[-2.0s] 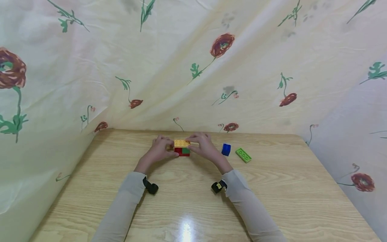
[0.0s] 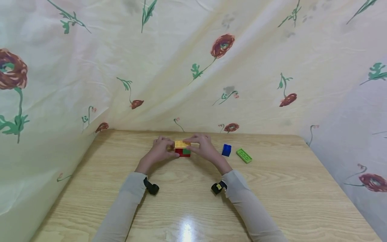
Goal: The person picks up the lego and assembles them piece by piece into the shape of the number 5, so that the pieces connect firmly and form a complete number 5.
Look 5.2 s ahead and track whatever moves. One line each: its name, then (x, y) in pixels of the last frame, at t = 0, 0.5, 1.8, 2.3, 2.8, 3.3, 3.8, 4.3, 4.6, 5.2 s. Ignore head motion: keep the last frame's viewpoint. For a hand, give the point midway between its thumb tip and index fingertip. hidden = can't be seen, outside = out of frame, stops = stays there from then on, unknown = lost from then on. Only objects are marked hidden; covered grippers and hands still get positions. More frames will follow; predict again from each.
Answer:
right hand: (190, 145) (191, 145) (190, 145) (191, 144) (202, 141) (221, 142) (233, 147) (234, 149) stops

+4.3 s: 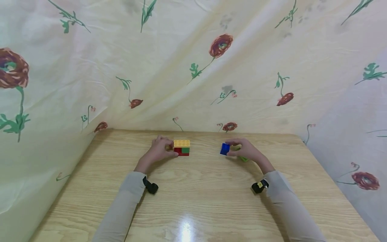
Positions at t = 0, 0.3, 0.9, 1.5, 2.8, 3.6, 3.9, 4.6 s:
blue square lego brick: (225, 149) (225, 149) (225, 149) (221, 147) (191, 135) (181, 135) stops
right hand: (232, 148) (233, 149) (234, 149) (230, 147) (199, 136) (188, 135) stops

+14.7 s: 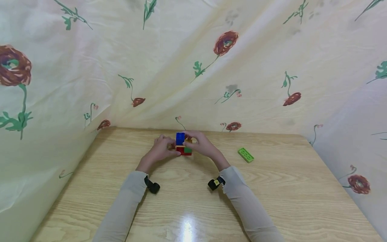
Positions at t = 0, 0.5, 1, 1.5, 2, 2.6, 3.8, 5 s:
right hand: (187, 139) (187, 139) (187, 139) (188, 139) (188, 139) (201, 138) (249, 151) (252, 157)

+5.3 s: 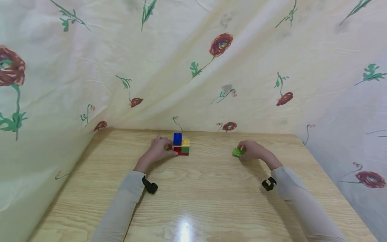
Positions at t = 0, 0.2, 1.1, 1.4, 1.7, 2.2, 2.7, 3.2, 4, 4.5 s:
lime green flat lego plate: (238, 153) (236, 150) (222, 141) (213, 138) (206, 135) (199, 131) (192, 130) (188, 130) stops
right hand: (245, 154) (243, 152) (227, 144) (218, 139) (212, 136) (203, 132) (196, 131) (193, 131) stops

